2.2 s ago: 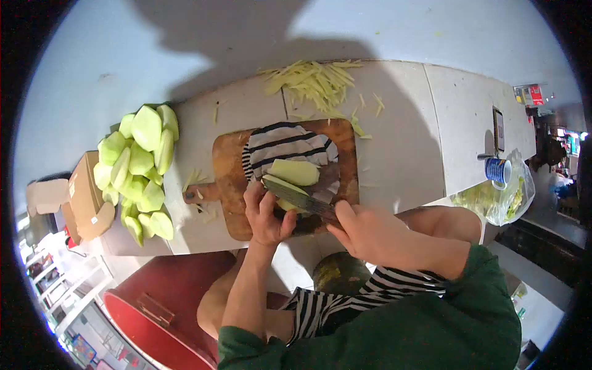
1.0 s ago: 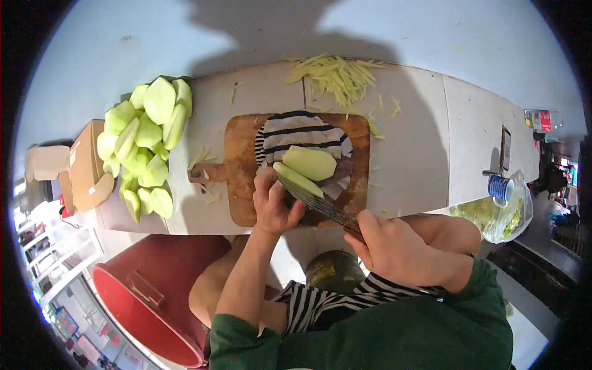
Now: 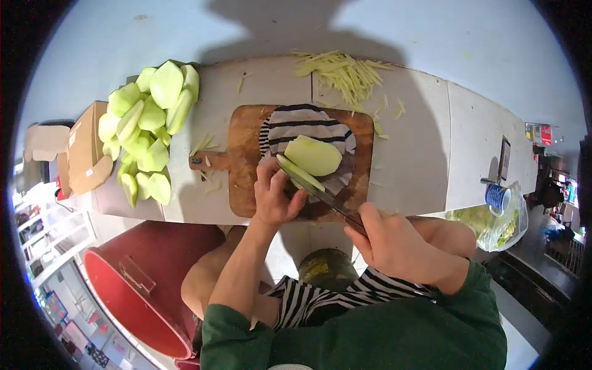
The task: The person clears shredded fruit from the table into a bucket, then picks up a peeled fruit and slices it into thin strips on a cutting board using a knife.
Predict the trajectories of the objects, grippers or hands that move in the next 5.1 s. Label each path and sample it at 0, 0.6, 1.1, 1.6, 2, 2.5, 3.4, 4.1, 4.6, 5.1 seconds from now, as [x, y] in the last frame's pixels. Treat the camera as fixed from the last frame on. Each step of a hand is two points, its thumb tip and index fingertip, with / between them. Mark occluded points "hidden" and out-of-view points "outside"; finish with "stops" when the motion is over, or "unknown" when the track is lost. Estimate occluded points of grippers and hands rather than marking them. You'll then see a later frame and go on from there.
cleaver with wooden handle: [328, 201] [328, 201] [319, 192] [315, 183] [326, 201] [325, 191] [354, 164] [353, 162] [329, 152] [331, 156]
left hand: [307, 188]/[289, 164] [307, 188]/[290, 163] [307, 189]/[288, 163] [306, 185]/[288, 166] [306, 184]/[289, 163] [307, 184]/[289, 163] [306, 174]/[298, 157] [306, 172]/[298, 157] [305, 172]/[296, 156] [301, 173]/[293, 158]
right hand: [350, 232]/[368, 223] [347, 234]/[366, 223] [338, 223]/[355, 213] [337, 212]/[354, 204] [350, 235]/[367, 223] [350, 229]/[366, 217] [381, 174]/[380, 185] [377, 166]/[378, 182] [351, 159]/[354, 176] [352, 162]/[356, 180]

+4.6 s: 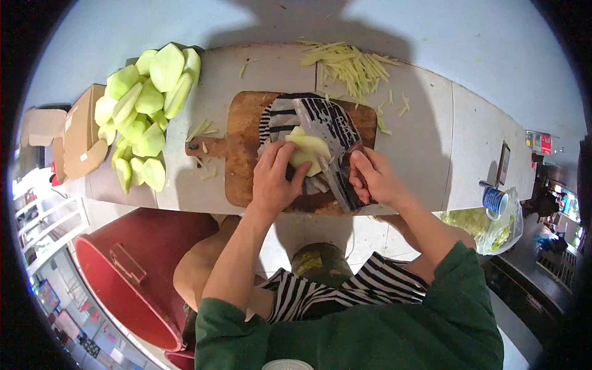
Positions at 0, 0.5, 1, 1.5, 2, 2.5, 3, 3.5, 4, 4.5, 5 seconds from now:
cleaver with wooden handle: [331, 143] [333, 148] [326, 145] [317, 150] [318, 155] [307, 151] [312, 152] [330, 163] [337, 153] [391, 123] [383, 125]
peeled green fruit piece: [307, 152] [306, 153] [306, 153] [304, 153] [308, 158] [309, 153] [314, 154] [316, 160] [312, 159] [334, 149] [315, 158]
left hand: [305, 163]/[297, 146] [301, 163]/[294, 148] [298, 161]/[292, 148] [295, 159]/[292, 148] [288, 157]/[288, 146] [297, 166]/[289, 145] [307, 175]/[297, 143] [310, 175]/[305, 148] [304, 160]/[305, 144] [345, 166]/[345, 134] [326, 180]/[339, 161]
right hand: [354, 152]/[355, 170] [354, 155]/[357, 173] [345, 154]/[349, 172] [333, 163]/[336, 181] [333, 167]/[339, 187] [319, 164]/[326, 184] [324, 165]/[330, 186] [344, 169]/[354, 193] [353, 165]/[360, 182] [406, 144]/[409, 163] [399, 154]/[408, 165]

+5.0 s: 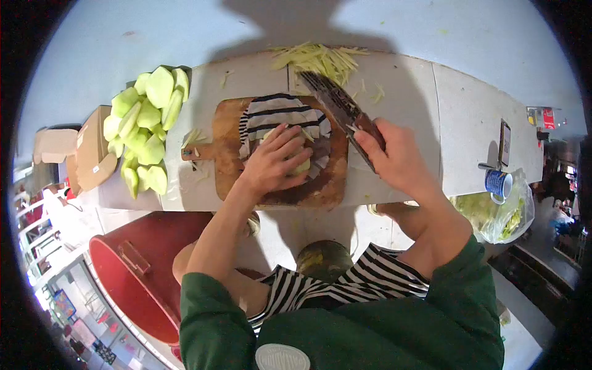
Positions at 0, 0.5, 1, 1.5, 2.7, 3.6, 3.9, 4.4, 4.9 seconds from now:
cleaver with wooden handle: [339, 109] [312, 144] [296, 138] [293, 146] [294, 146] [291, 151] [290, 148] [286, 152] [289, 153]
peeled green fruit piece: [289, 151] [284, 151] [284, 147] [279, 141] [283, 135] [285, 138] [285, 140] [284, 140] [288, 135]
left hand: [302, 171]/[310, 151] [286, 177]/[288, 154] [288, 174]/[291, 152] [292, 174]/[294, 155] [288, 174]/[292, 152] [290, 172]/[291, 155] [288, 177]/[289, 160] [287, 177]/[288, 166] [288, 179]/[288, 160]
right hand: [357, 134]/[374, 145] [330, 163]/[340, 153] [322, 164]/[332, 153] [320, 173]/[332, 160] [319, 167]/[329, 159] [320, 172]/[327, 161] stops

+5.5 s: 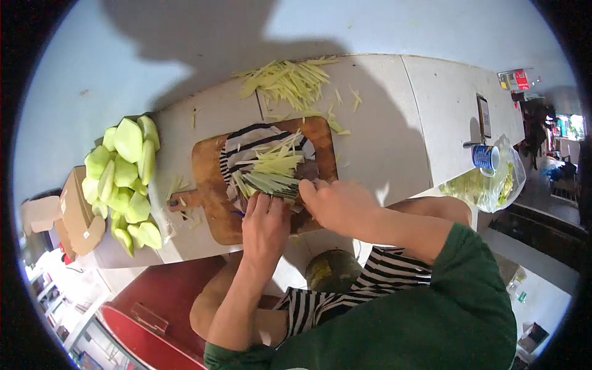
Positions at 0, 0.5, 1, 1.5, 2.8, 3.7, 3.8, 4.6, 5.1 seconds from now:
cleaver with wooden handle: [276, 188] [277, 196] [277, 190] [274, 192] [273, 203] [276, 197] [277, 205] stops
left hand: [284, 210]/[281, 203] [282, 209]/[279, 202] [282, 212]/[279, 203] [282, 211]/[280, 203] [277, 211]/[277, 203] [278, 218]/[277, 204] [277, 217]/[276, 204] [271, 219]/[271, 202] [272, 220]/[270, 203]
right hand: [314, 204]/[318, 192] [316, 216]/[319, 202] [308, 204]/[311, 190] [304, 206]/[310, 191] [312, 215]/[315, 205] [303, 210]/[311, 197] [305, 220]/[314, 205] [306, 224]/[316, 209] [301, 219]/[310, 205]

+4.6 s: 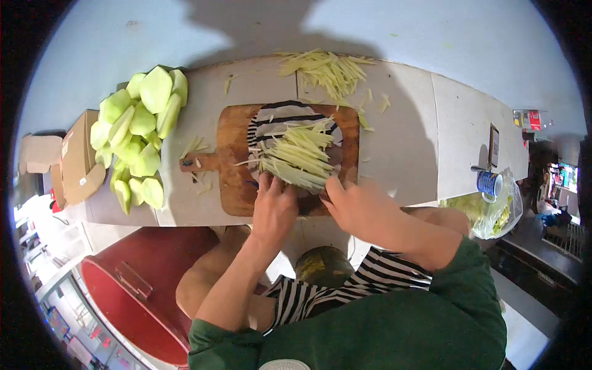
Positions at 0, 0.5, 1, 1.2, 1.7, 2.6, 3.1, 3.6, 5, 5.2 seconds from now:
cleaver with wooden handle: [301, 182] [298, 181] [302, 187] [300, 183] [297, 184] [302, 184] [301, 187] [329, 121] [334, 137] [338, 86]
peeled green fruit piece: [299, 155] [299, 155] [297, 157] [298, 155] [299, 156] [300, 154] [301, 154] [300, 157] [330, 104] hidden
black and white striped cloth: [293, 137] [293, 137] [293, 137] [293, 137] [293, 137] [293, 137] [293, 137] [289, 140] [218, 126] [199, 126]
left hand: [290, 194]/[294, 177] [290, 196]/[292, 178] [289, 196]/[293, 180] [289, 196]/[292, 181] [288, 198]/[291, 185] [287, 197]/[290, 184] [284, 196]/[288, 187] [268, 178]/[257, 178] [169, 124]/[168, 119] [154, 128]/[156, 124]
right hand: [328, 203]/[340, 190] [320, 199]/[332, 188] [324, 207]/[336, 196] [320, 201]/[331, 191] [318, 201]/[330, 191] [320, 201]/[332, 193] [319, 203]/[331, 194] [352, 154]/[362, 148] [347, 143]/[356, 139] [353, 97]/[361, 97]

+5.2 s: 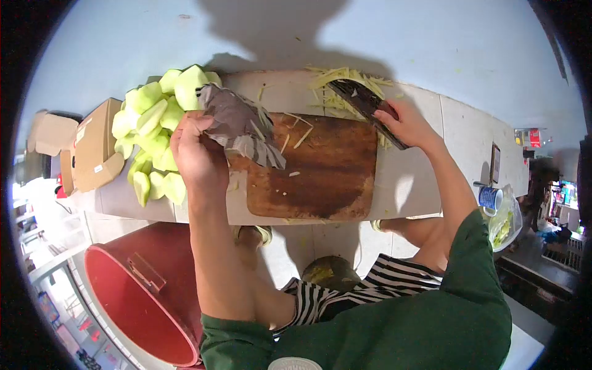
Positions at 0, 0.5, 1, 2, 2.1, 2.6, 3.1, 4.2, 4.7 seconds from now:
cleaver with wooden handle: [363, 104] [327, 137] [364, 101] [371, 108] [377, 109] [394, 113] [369, 114] [324, 175] [328, 197]
black and white striped cloth: [240, 125] [241, 138] [303, 164] [307, 159] stops
peeled green fruit piece: [190, 87] [190, 87] [190, 87] [190, 87] [190, 87] [190, 87] [192, 83] [295, 185] [299, 178]
left hand: [204, 119]/[207, 115] [206, 137]/[208, 139] [252, 178]/[247, 175] [312, 146]/[355, 117] [316, 136]/[359, 106] [300, 118]/[304, 79] [199, 97]/[178, 80] [300, 194]/[290, 183] [310, 200]/[286, 177]
right hand: [376, 114]/[381, 114] [337, 142]/[345, 139] [375, 123]/[388, 126] [371, 138]/[368, 120] [376, 141]/[372, 123] [407, 140]/[405, 123] [385, 142]/[386, 122] [343, 208]/[347, 192] [346, 233]/[353, 212]

